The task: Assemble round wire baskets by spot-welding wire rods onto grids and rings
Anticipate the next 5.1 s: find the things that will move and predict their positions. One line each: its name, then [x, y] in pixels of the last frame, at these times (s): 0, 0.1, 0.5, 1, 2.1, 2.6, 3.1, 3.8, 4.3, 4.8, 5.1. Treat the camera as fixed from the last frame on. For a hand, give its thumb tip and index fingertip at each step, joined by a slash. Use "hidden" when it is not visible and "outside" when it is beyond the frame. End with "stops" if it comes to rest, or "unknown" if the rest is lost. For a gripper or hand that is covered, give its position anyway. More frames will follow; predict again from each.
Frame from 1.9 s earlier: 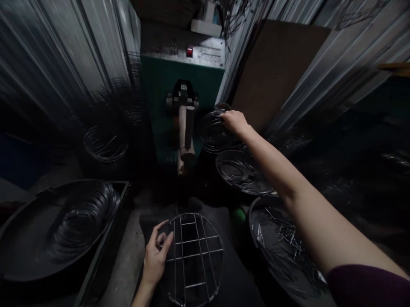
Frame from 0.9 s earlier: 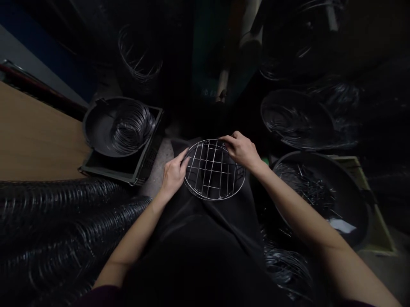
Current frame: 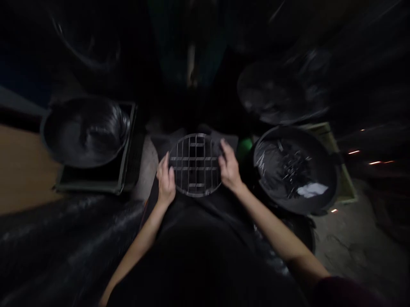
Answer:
round wire grid basket: [196, 165] [194, 174] [194, 167] [191, 163] [197, 160] [197, 160] [197, 160] [197, 160] [198, 161] [196, 161] [199, 156]
thin wire ring: [196, 165] [194, 174] [194, 167] [191, 164] hidden hidden hidden hidden hidden hidden hidden
thin wire ring: hidden hidden hidden [253, 5] hidden [194, 158] [194, 158] hidden hidden hidden hidden
thin wire ring: hidden hidden hidden hidden hidden [104, 143] [101, 140] [60, 122] [198, 162] [196, 161] [197, 158]
left hand: [170, 174]/[167, 159] [169, 173]/[165, 158] [165, 165]/[165, 156] [163, 159]/[165, 152] [130, 151]/[132, 145] [114, 145]/[109, 146] [117, 145]/[113, 145] [90, 130]/[93, 130] [180, 139]/[184, 134] stops
right hand: [219, 164]/[219, 145] [221, 159]/[220, 141] outside outside unknown

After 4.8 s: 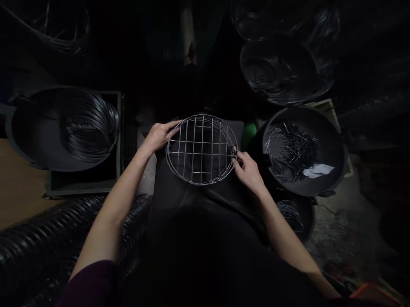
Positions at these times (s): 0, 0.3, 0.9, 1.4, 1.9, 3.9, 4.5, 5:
round wire grid basket: [202, 150] [204, 145] [208, 145] [205, 151] [204, 148] [203, 133] [203, 126] [200, 98]
short metal rod: hidden hidden hidden hidden hidden [284, 146] [201, 132] [199, 103]
left hand: [180, 129]/[184, 122] [181, 130]/[184, 124] [180, 129]/[183, 124] [184, 129]/[184, 121] [187, 128]/[190, 121] [200, 150]/[195, 114] [190, 144]/[190, 110] [185, 120]/[183, 78]
right hand: [231, 159]/[228, 148] [227, 165]/[228, 156] [202, 183]/[226, 164] [239, 159]/[236, 148] [230, 160]/[232, 149] [280, 142]/[275, 146] [209, 140]/[197, 132] [207, 113]/[196, 107]

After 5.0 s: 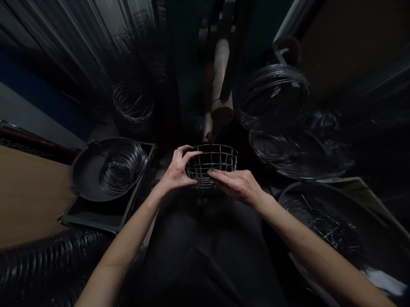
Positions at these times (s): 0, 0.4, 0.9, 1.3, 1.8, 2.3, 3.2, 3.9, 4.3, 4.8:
round wire grid basket: [211, 167] [211, 166] [210, 159] [209, 162] [207, 153] [205, 145] [203, 142] [200, 170] [209, 172] [211, 174]
short metal rod: [210, 171] [211, 170] [211, 159] [214, 156] [214, 148] hidden hidden hidden hidden hidden
short metal rod: hidden hidden hidden hidden hidden hidden [285, 213] [285, 223] [285, 213] [209, 177]
left hand: [197, 180]/[201, 153] [199, 178]/[202, 151] [201, 169]/[202, 143] [201, 166]/[200, 142] [201, 157]/[200, 133] [201, 147]/[200, 125] [188, 161]/[171, 132] [194, 181]/[176, 151] [202, 184]/[200, 158] [201, 185]/[202, 163]
right hand: [216, 180]/[207, 174] [217, 178]/[207, 171] [215, 167]/[207, 161] [220, 161]/[218, 160] [220, 150]/[222, 152] [217, 140]/[219, 140] [283, 219]/[286, 224] [285, 238]/[286, 240] [281, 211]/[283, 206] [212, 187]/[205, 177]

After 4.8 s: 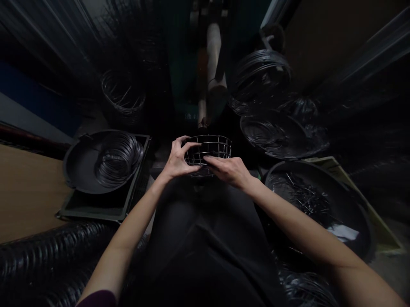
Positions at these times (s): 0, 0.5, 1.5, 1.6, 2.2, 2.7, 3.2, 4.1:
round wire grid basket: [208, 155] [209, 143] [199, 133] [202, 132] [202, 120] [202, 122] [200, 149] [208, 147]
short metal rod: [206, 158] [209, 143] hidden hidden hidden hidden hidden hidden
short metal rod: hidden hidden hidden hidden hidden [278, 197] [235, 165] [209, 150]
left hand: [199, 166]/[199, 146] [201, 153]/[201, 131] [198, 131]/[196, 112] [200, 129]/[196, 110] [189, 148]/[178, 116] [189, 147]/[177, 118] [196, 161]/[191, 134] [200, 158]/[199, 137]
right hand: [210, 167]/[203, 158] [211, 150]/[206, 144] [214, 127]/[214, 126] [213, 125]/[214, 124] [283, 200]/[285, 198] [278, 197]/[279, 194] [242, 174]/[238, 170] [215, 156]/[205, 152]

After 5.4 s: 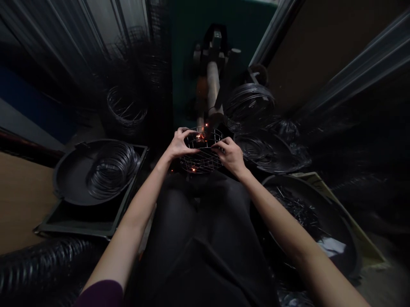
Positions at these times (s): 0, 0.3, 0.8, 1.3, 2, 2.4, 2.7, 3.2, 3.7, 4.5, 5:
round wire grid basket: [201, 151] [201, 147] [195, 145] [201, 153] [207, 156] [206, 154] [203, 153] [201, 149] [204, 139] [198, 139] [205, 158]
short metal rod: hidden hidden hidden hidden hidden hidden hidden hidden hidden [268, 206] [248, 172]
left hand: [198, 152]/[197, 134] [197, 144]/[196, 127] [187, 156]/[173, 129] [194, 166]/[197, 143] [199, 166]/[201, 143] [200, 164]/[201, 141] [200, 159]/[199, 136] [199, 148]/[197, 128] [198, 151]/[188, 119] [185, 157]/[174, 132] [199, 170]/[196, 144]
right hand: [213, 148]/[212, 147] [212, 140]/[212, 140] [226, 174]/[224, 174] [204, 155]/[203, 155] [210, 162]/[203, 155] [209, 160]/[204, 153] [212, 151]/[211, 150] [213, 142]/[213, 141] [284, 195]/[283, 194] [272, 201]/[277, 203] [252, 182]/[251, 180]

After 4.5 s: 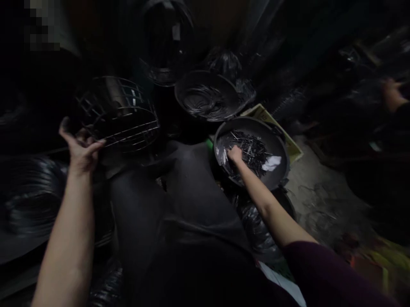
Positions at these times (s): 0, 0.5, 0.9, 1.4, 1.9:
round wire grid basket: [118, 115] [126, 142] [134, 143] [136, 144] [128, 135]
short metal rod: [227, 154] [187, 135] [138, 146] [138, 144] [130, 135]
left hand: [110, 148]/[72, 118] [128, 159]/[98, 128] [133, 158]/[120, 135] [135, 158]/[120, 137] [128, 148]/[111, 125]
right hand: [229, 148]/[233, 148] [191, 147]/[195, 142] [142, 154]/[135, 146] [152, 150]/[136, 148] [141, 141]/[128, 138]

